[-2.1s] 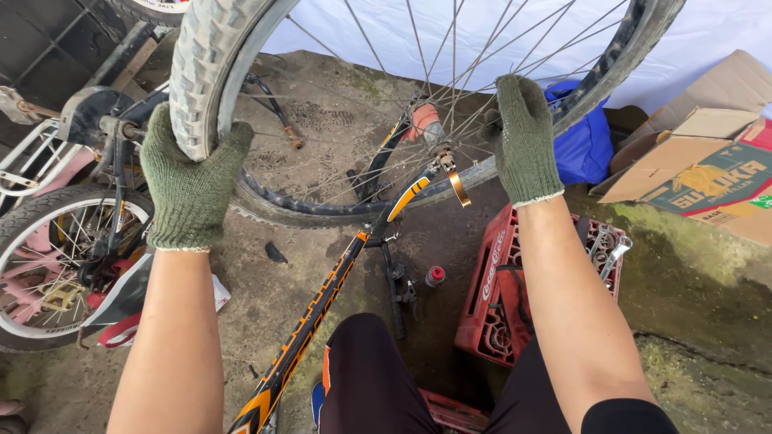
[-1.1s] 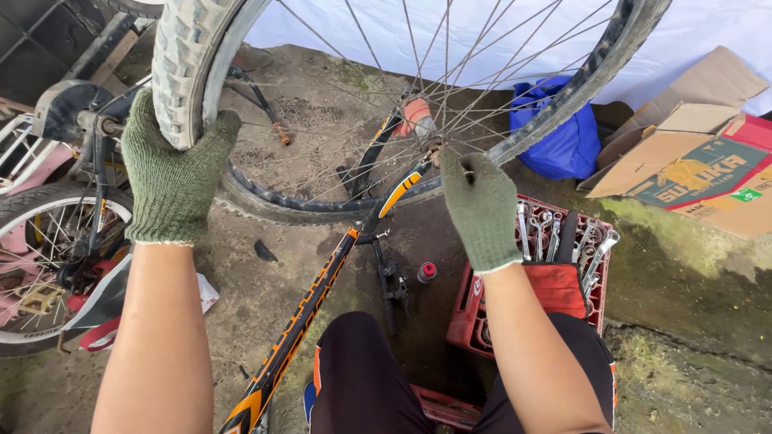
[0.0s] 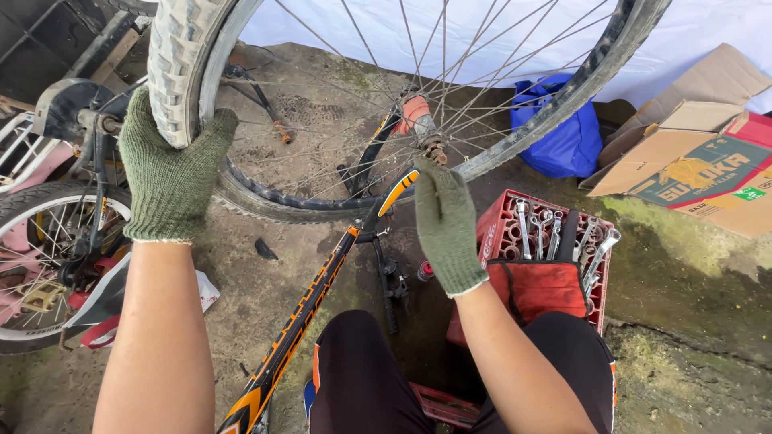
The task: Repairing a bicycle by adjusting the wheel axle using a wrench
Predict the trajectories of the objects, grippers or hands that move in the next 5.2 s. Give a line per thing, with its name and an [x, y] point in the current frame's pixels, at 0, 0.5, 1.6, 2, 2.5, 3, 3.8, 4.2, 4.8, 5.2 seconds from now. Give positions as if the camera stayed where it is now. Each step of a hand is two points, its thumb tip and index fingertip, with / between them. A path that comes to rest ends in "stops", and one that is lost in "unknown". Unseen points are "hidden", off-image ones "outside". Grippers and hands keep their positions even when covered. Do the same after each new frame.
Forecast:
copper quick-release axle lever: [437, 159] [448, 164] [459, 162] [437, 158] [452, 174] [439, 156] [435, 173] [449, 179] [454, 168] [437, 158]
right hand: [427, 179]/[423, 161] [458, 171]/[456, 171] [450, 178]/[443, 185] [437, 178]/[426, 156] [462, 171]/[472, 157] [410, 189]/[399, 170] [436, 163]/[426, 172] [449, 165]/[456, 161] [440, 161]/[448, 191] [434, 178]/[428, 160]

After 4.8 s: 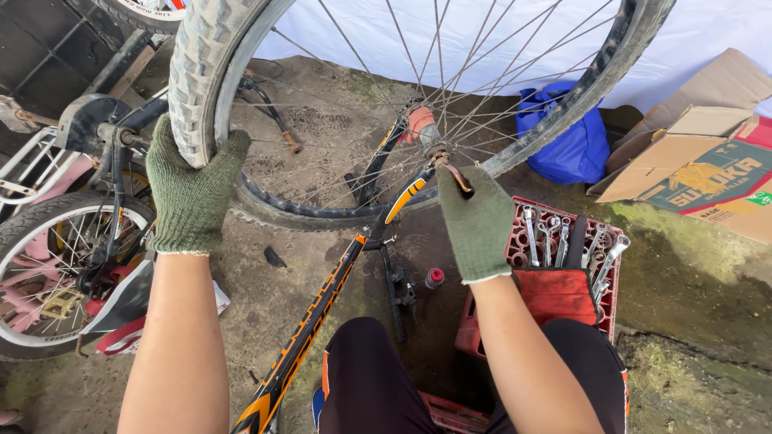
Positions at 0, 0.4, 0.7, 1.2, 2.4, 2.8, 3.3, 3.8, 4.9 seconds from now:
copper quick-release axle lever: [458, 177] [442, 167] [445, 184] [440, 162] [439, 174] [453, 169] [444, 175] stops
left hand: [239, 138]/[213, 125] [240, 134]/[199, 113] [239, 135]/[200, 115] [238, 136]/[201, 118] [241, 138]/[200, 111] [239, 136]/[198, 112] [242, 137]/[203, 115] [241, 144]/[217, 136] [256, 166]/[215, 144]
right hand: [445, 171]/[453, 200] [439, 187]/[433, 170] [439, 200]/[441, 192] [445, 170]/[438, 162] [413, 196]/[413, 187] [465, 172]/[461, 174] [416, 245]/[406, 225] [500, 50]/[493, 70] [443, 178]/[441, 184]

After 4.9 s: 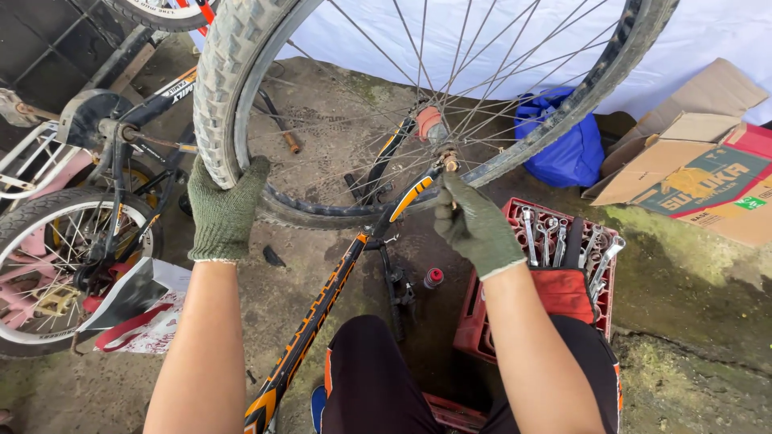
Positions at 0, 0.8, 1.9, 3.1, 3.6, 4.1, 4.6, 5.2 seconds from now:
right hand: [449, 176]/[448, 183] [452, 190]/[447, 183] [474, 192]/[452, 192] [467, 197]/[450, 194] [429, 199]/[433, 185] [473, 186]/[465, 185] [451, 195]/[454, 175] [462, 185]/[464, 188]

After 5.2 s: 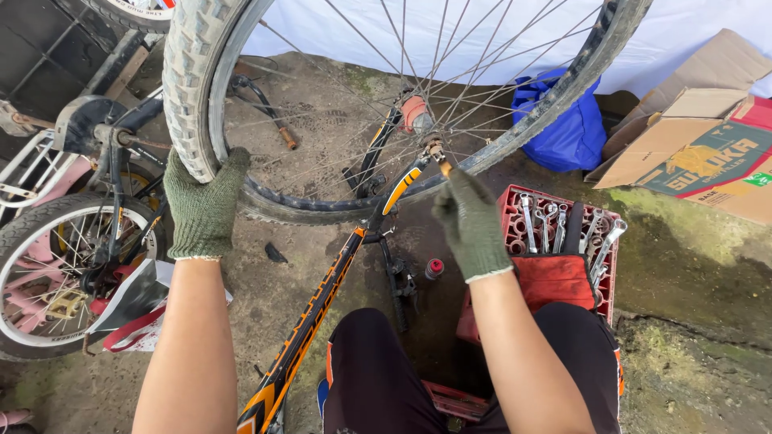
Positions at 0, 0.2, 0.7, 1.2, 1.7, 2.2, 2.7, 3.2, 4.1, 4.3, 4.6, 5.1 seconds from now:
right hand: [450, 175]/[452, 177] [465, 155]/[458, 152] [449, 186]/[446, 183] [465, 178]/[455, 172] [410, 203]/[413, 189] [455, 164]/[442, 164] [433, 178]/[431, 169] [425, 175]/[438, 151] [431, 157]/[439, 158] [435, 153]/[448, 152] [446, 152]/[436, 161] [438, 177]/[464, 156]

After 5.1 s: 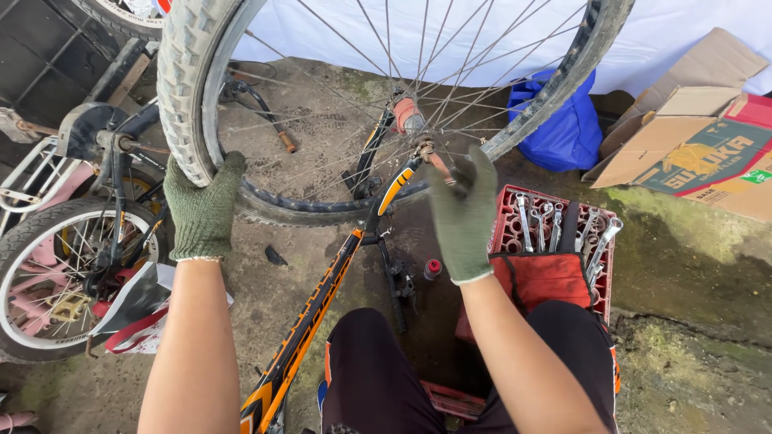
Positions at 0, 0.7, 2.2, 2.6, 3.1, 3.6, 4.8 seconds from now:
copper quick-release axle lever: [442, 169] [427, 174] [432, 160] [427, 169] [435, 164] [423, 159] [429, 166]
right hand: [429, 171]/[454, 150] [432, 156]/[441, 141] [413, 179]/[424, 157] [439, 158]/[415, 173] [436, 165]/[434, 180] [405, 170]/[387, 177] [435, 173]/[434, 179]

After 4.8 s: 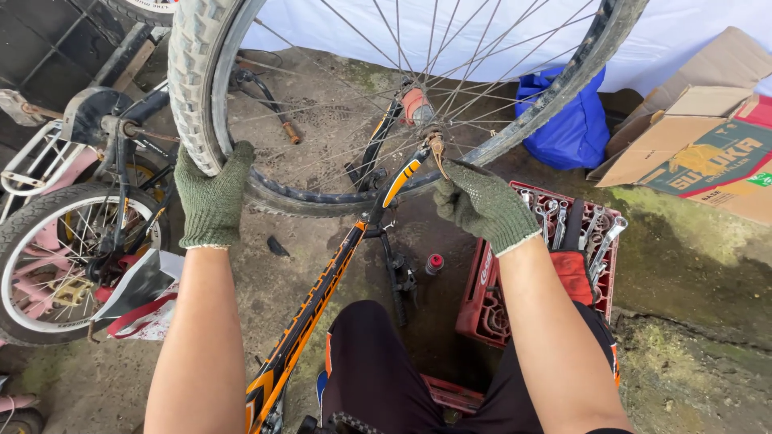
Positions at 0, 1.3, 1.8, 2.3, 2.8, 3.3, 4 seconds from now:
copper quick-release axle lever: [439, 160] [444, 162] [441, 164] [435, 146] [446, 144] [444, 160] [442, 153]
right hand: [445, 167]/[444, 173] [456, 158]/[440, 163] [420, 169]/[423, 181] [419, 167]/[422, 144] [459, 144]/[452, 144] [442, 169]/[447, 166] [446, 155]/[446, 164]

